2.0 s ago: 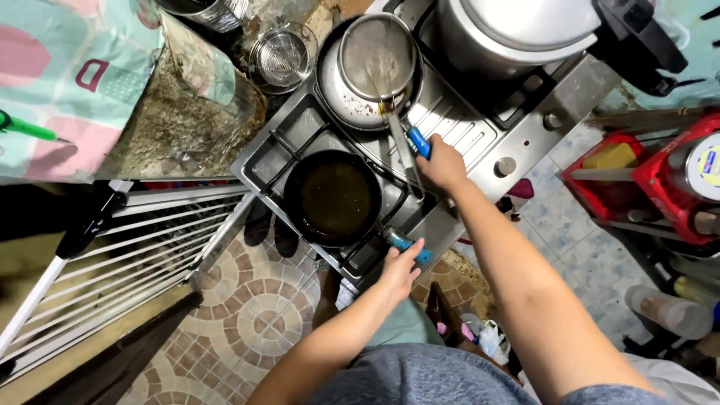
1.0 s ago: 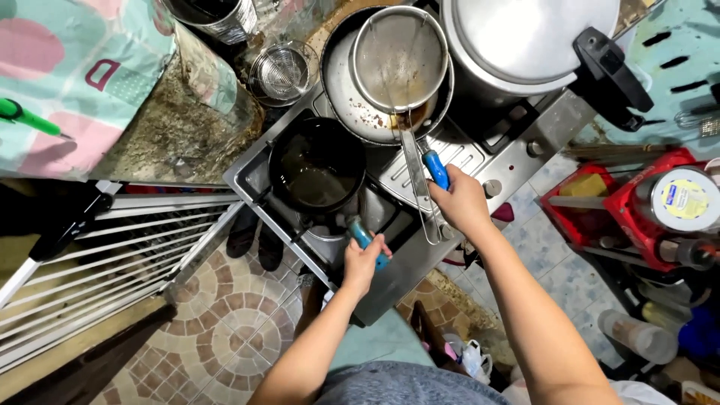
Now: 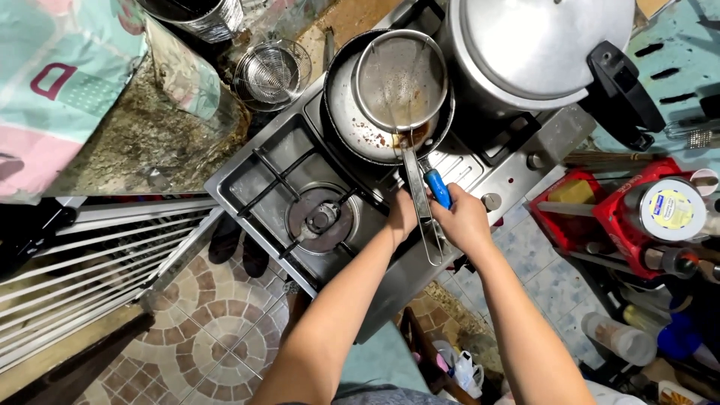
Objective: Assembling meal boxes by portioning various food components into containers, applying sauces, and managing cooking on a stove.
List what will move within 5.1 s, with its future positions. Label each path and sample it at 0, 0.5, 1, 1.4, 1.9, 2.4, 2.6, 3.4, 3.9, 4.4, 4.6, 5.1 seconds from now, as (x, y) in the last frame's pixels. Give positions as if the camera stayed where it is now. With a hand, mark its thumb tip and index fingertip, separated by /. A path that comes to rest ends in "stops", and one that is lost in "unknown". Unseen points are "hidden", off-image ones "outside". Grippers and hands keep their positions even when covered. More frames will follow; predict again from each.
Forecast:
small black pan with teal handle: (366, 171) (360, 167) (367, 124) (359, 157) hidden hidden hidden (373, 168) stops
silver frying pan with blue handle: (385, 107) (379, 99) (399, 56) (375, 87) (372, 117) (373, 115) (373, 112) (383, 117) stops
mesh strainer with long metal handle: (401, 79) (397, 65) (415, 36) (391, 58) (384, 89) (377, 83) (378, 83) (386, 86) stops
left hand: (424, 206)/(418, 202) (430, 189)/(428, 191) (433, 191)/(423, 192) (428, 193)/(424, 191) (418, 181)/(423, 178) (417, 224)/(404, 195) (407, 245)/(394, 213) (348, 318)/(354, 320) (313, 359)/(333, 343) outside/(349, 404) outside (320, 322)/(335, 299)
right hand: (430, 205)/(444, 210) (437, 205)/(449, 208) (455, 171)/(470, 174) (437, 196)/(451, 198) (426, 202)/(439, 201) (423, 192)/(436, 191) (421, 193)/(435, 183) (455, 324)/(447, 324) outside/(346, 404) outside outside outside/(381, 393)

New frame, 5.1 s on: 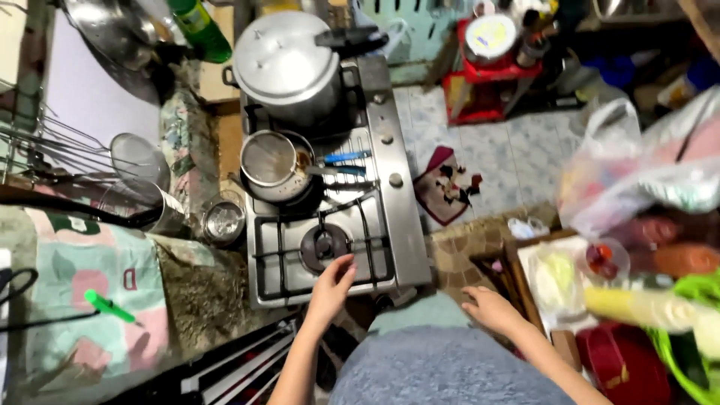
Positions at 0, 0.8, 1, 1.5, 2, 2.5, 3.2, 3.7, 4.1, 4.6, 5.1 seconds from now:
silver pressure cooker with black handles: (286, 61) (286, 61) (286, 61) (286, 61) (287, 58) (287, 56) (298, 66) (350, 62) (381, 74) (364, 196) (327, 283)
left hand: (353, 268)/(352, 255) (190, 64)/(188, 80) (193, 57)/(208, 73) (189, 49)/(198, 69) (196, 34)/(202, 55) (198, 18)/(203, 45) (209, 2)/(216, 43) (252, 27)/(258, 50) (284, 36)/(288, 44) (229, 128)/(253, 129) (189, 243)/(224, 247)
right hand: (463, 303)/(463, 289) (410, 91)/(415, 76) (425, 104)/(428, 92) (395, 67)/(404, 41) (379, 69)/(384, 60) (371, 79)/(376, 70) (384, 100)/(385, 93) (451, 110)/(458, 99) unknown

